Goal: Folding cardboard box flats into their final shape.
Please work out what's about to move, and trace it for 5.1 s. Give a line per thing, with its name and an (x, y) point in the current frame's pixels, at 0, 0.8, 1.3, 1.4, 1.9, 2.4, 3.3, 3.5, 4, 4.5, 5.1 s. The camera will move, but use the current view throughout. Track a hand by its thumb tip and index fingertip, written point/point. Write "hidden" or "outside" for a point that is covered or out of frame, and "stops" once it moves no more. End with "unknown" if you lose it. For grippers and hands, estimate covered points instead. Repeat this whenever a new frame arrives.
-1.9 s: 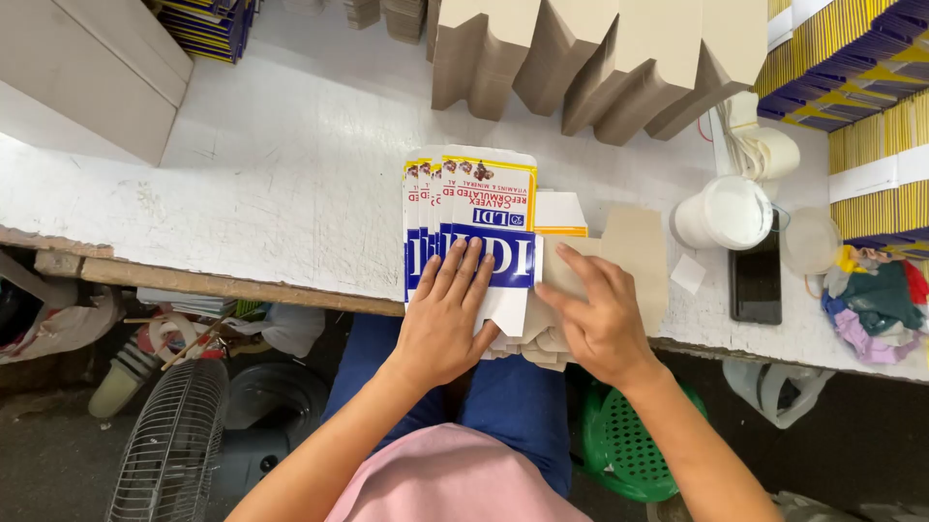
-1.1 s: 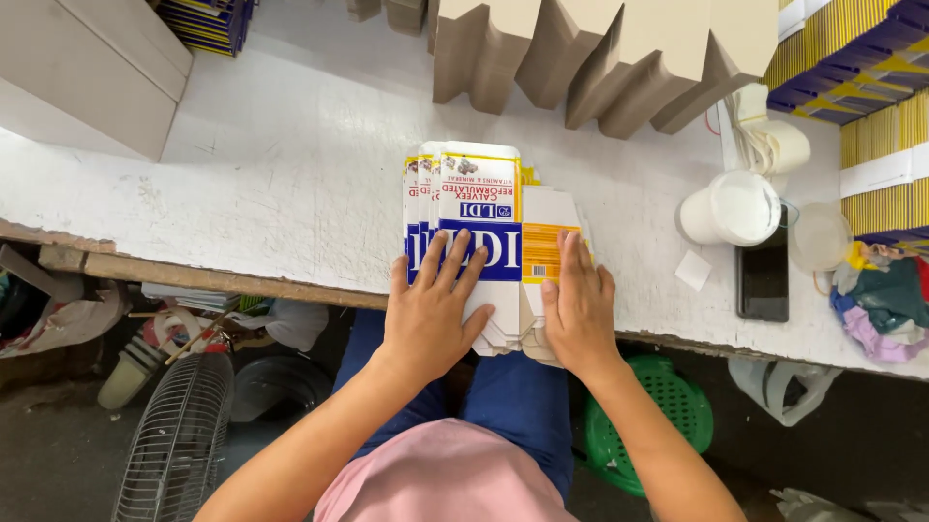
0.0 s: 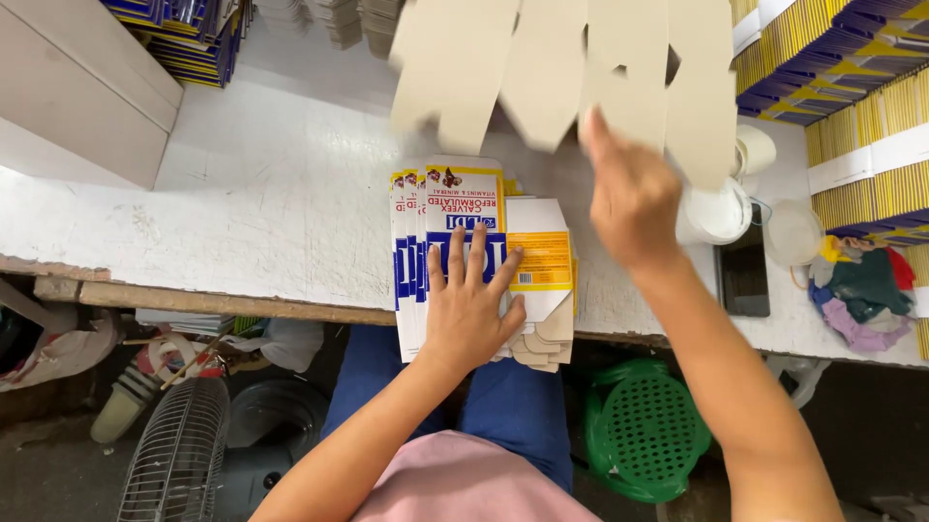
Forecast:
printed cardboard box flat: (566, 65) (511, 264) (514, 271) (515, 271) (513, 266) (508, 263) (503, 267) (500, 265) (504, 262) (505, 262) hidden
printed cardboard box flat: hidden hidden hidden hidden hidden hidden hidden hidden (588, 58) (564, 110) (498, 254)
left hand: (518, 301)/(515, 247) (477, 335)/(469, 255) (481, 339)/(467, 260) (480, 341)/(467, 261) (483, 336)/(467, 258) (485, 334)/(467, 257) (506, 352)/(468, 260) (494, 325)/(468, 261) (530, 317)/(524, 259) (528, 314)/(521, 257) (453, 304)/(450, 262)
right hand: (606, 154)/(593, 112) (546, 300)/(566, 238) (685, 236)/(721, 214) (676, 238)/(711, 217) (718, 258)/(702, 232) (544, 277)/(523, 262) (582, 295)/(590, 238) (540, 292)/(557, 245) (581, 166)/(603, 98) (585, 221)/(585, 181) (533, 295)/(563, 239)

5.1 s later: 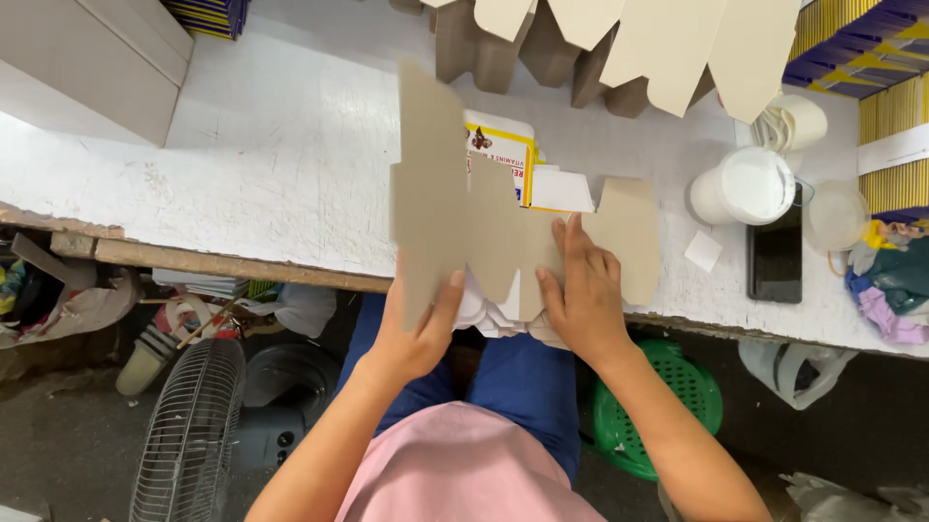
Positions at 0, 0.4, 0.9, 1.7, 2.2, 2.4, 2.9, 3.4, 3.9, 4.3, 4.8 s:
printed cardboard box flat: (508, 232) (524, 239) (526, 235) (513, 231) (515, 236) (511, 236) (511, 242) (509, 163) hidden hidden hidden
printed cardboard box flat: (639, 26) (639, 26) (639, 26) (639, 26) outside outside (600, 36) (504, 239) (522, 241) stops
left hand: (460, 283)/(457, 240) (497, 309)/(473, 228) (494, 305)/(470, 226) (542, 287)/(532, 227) (541, 291)/(535, 234) (540, 291)/(534, 234) (539, 296)/(533, 236) (513, 357)/(505, 293) (492, 309)/(471, 229) (493, 307)/(471, 230) (495, 317)/(468, 229)
right hand: (543, 275)/(578, 218) (565, 257)/(542, 222) (611, 289)/(587, 254) (556, 262)/(578, 209) (647, 34)/outside (647, 13)/outside (651, 104)/(658, 67) (545, 278)/(568, 225) (553, 263)/(536, 223) (556, 251)/(534, 218) (681, 276)/(671, 223)

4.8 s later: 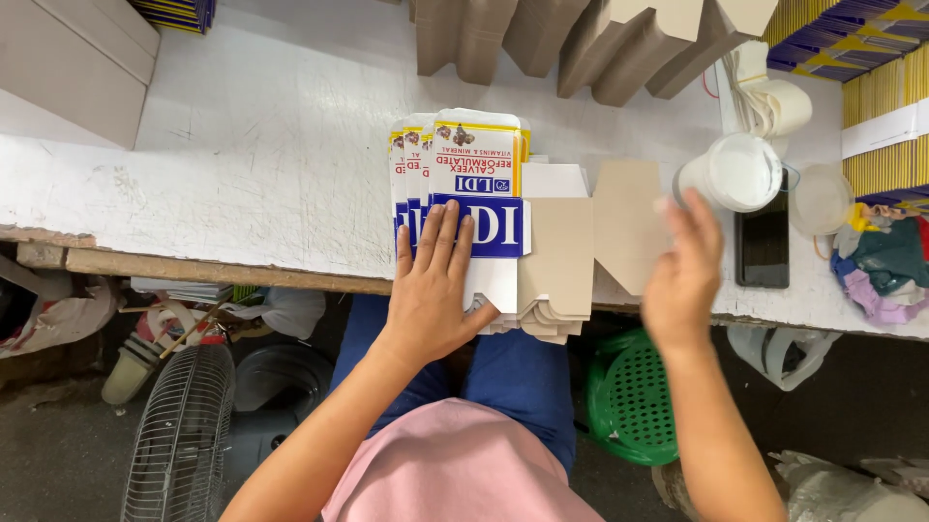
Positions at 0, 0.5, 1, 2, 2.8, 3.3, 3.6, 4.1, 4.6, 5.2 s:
stack of folded printed cartons: (412, 203) (412, 203) (412, 203) (412, 203) (412, 203) (412, 203) (412, 203) (412, 203) (492, 226) (511, 222)
left hand: (494, 305)/(464, 217) (487, 285)/(465, 222) (494, 287)/(468, 223) (534, 268)/(531, 203) (534, 269)/(540, 216) (536, 266)/(539, 212) (533, 269)/(535, 216) (535, 268)/(537, 217) (533, 288)/(521, 237) (471, 209)/(417, 175)
right hand: (676, 256)/(665, 202) (682, 244)/(719, 169) (547, 246)/(575, 194) (541, 247)/(576, 194) (857, 297)/(870, 301) (862, 292)/(868, 292) (855, 297)/(862, 305) (625, 232)/(681, 184) (545, 230)/(606, 179) (552, 230)/(608, 183)

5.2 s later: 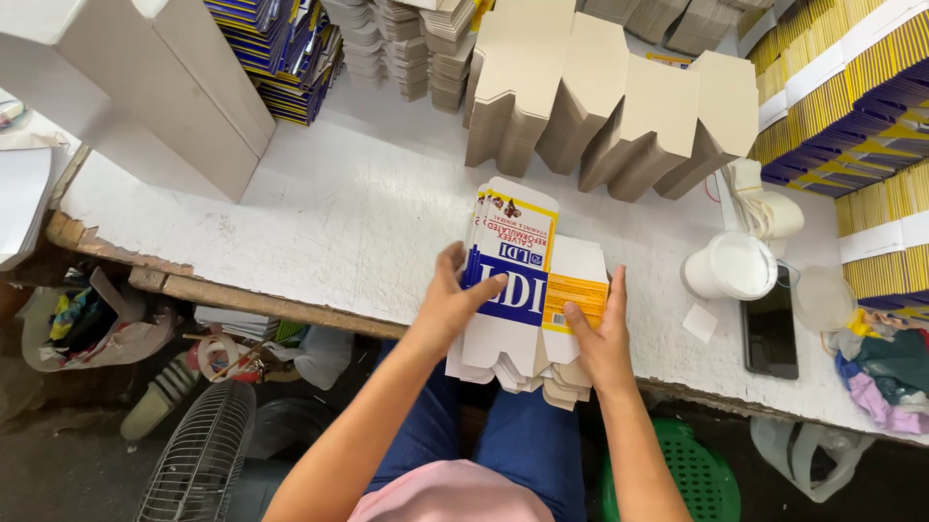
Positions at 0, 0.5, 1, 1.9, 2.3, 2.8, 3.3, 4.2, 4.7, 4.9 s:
stack of folded printed cartons: (533, 293) (528, 295) (527, 300) (527, 302) (526, 301) (584, 279) (559, 268) (543, 264) (552, 285) (556, 268)
left hand: (499, 278)/(455, 247) (497, 285)/(475, 255) (494, 288)/(469, 255) (489, 288)/(471, 258) (489, 289)/(470, 255) (515, 317)/(494, 235) (502, 306)/(474, 210) (502, 294)/(460, 216) (483, 257)/(489, 269) (487, 267)/(487, 251)
right hand: (568, 304)/(619, 268) (565, 306)/(616, 271) (563, 307)/(611, 273) (727, 393)/(870, 394) (585, 293)/(630, 257) (623, 310)/(722, 253) (593, 324)/(673, 246) (572, 310)/(659, 249) (623, 298)/(649, 269) (627, 304)/(670, 266)

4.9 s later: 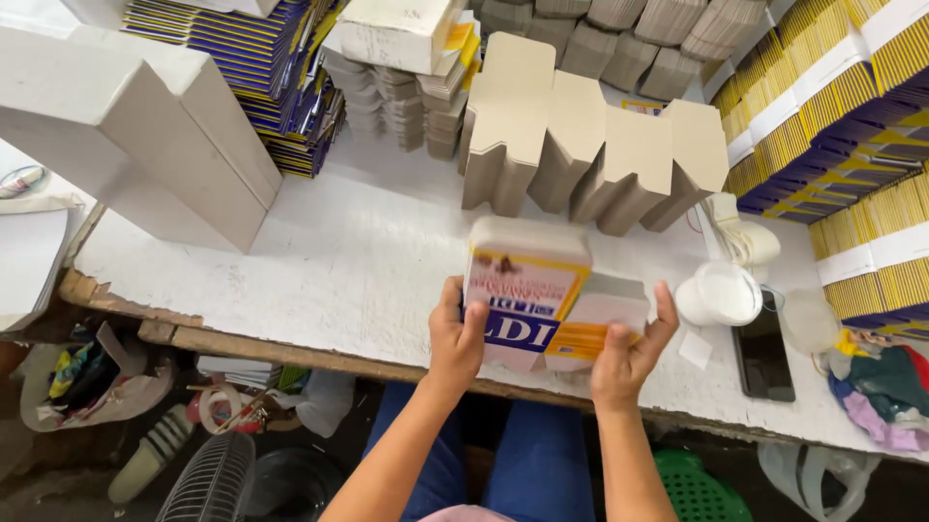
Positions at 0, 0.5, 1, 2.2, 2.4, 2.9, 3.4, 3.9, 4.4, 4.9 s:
stack of folded printed cartons: (549, 297) (550, 296) (563, 315) (586, 151) (622, 158) (654, 150) outside (437, 20) (443, 25) (446, 36)
worn white rectangular block: (399, 29) (399, 29) (399, 29) (399, 29) (399, 29) outside outside outside outside outside
left hand: (484, 300)/(482, 284) (493, 316)/(470, 259) (524, 330)/(493, 258) (512, 139)/(468, 96) outside (453, 13)/outside outside outside (426, 1)/outside (435, 4)/outside
right hand: (618, 329)/(656, 290) (584, 332)/(660, 288) (582, 340)/(661, 283) (634, 200)/(670, 163) (677, 190)/(709, 155) (705, 191)/(737, 165) (606, 32)/(614, 10) (440, 16)/(486, 12) outside/(488, 8) (453, 32)/(489, 16)

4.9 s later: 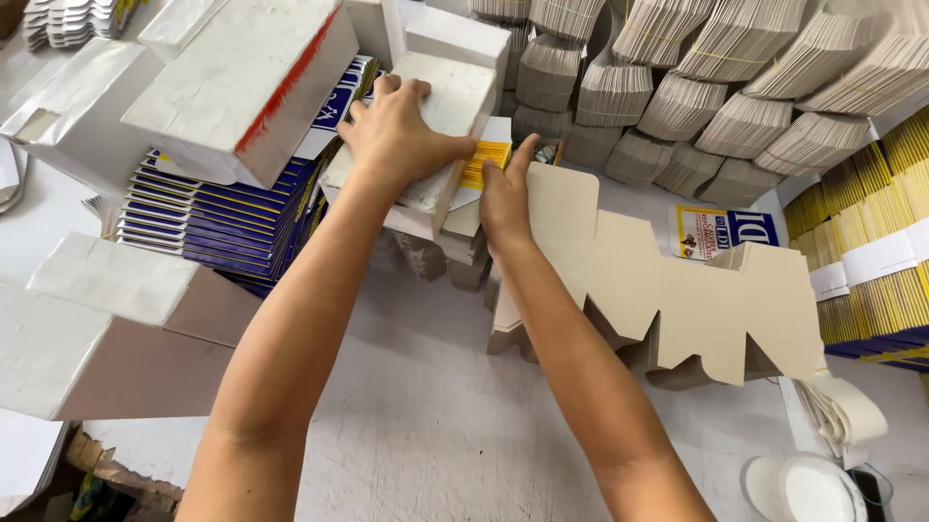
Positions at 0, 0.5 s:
left hand: (469, 150)/(420, 86) (472, 117)/(424, 77)
right hand: (490, 160)/(533, 133) (500, 153)/(550, 122)

